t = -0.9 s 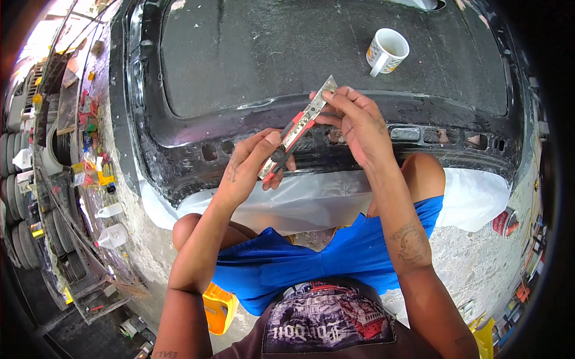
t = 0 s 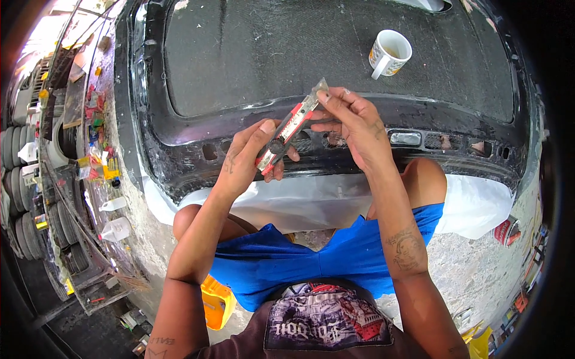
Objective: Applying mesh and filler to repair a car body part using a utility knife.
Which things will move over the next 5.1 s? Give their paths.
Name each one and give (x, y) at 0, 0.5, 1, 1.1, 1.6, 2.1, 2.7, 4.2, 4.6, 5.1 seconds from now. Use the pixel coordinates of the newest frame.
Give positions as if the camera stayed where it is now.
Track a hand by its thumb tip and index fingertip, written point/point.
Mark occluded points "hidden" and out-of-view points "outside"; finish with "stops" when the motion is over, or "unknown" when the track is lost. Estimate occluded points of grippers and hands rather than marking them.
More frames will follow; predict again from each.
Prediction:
red utility knife: (289, 131) (304, 123) (321, 110) (328, 104) (339, 101) (358, 91) (340, 92) (320, 64) stops
thin metal knife blade: (314, 96) (325, 82) (341, 70) (353, 71) hidden hidden (312, 118) (285, 106) (280, 116) (278, 133)
small black knife lock knob: (277, 145) hidden hidden hidden hidden (277, 87) (278, 94) stops
left hand: (269, 121)/(292, 127) (304, 117)/(313, 123) (329, 135)/(333, 117) (327, 127)/(329, 120) (330, 124)/(329, 124) (284, 96)/(286, 79) (289, 82)/(321, 104) (289, 108)/(284, 90) (263, 128)/(267, 122) (265, 142)/(267, 135)
right hand: (326, 93)/(317, 97) (323, 91)/(293, 96) (342, 82)/(317, 91) (350, 80)/(325, 86) (371, 79)/(344, 77) (394, 72)/(365, 63) (367, 69)/(339, 61) (294, 90)/(297, 92) (296, 110)/(299, 105) (291, 133)/(292, 123)

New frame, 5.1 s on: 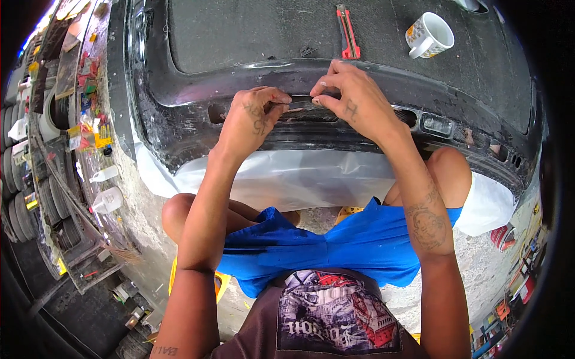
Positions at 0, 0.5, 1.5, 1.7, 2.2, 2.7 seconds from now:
right hand: (317, 99)/(319, 88) (324, 106)/(327, 97) (316, 114)/(315, 103) (317, 114)/(314, 102) (315, 115)/(311, 100) (313, 113)/(309, 103)

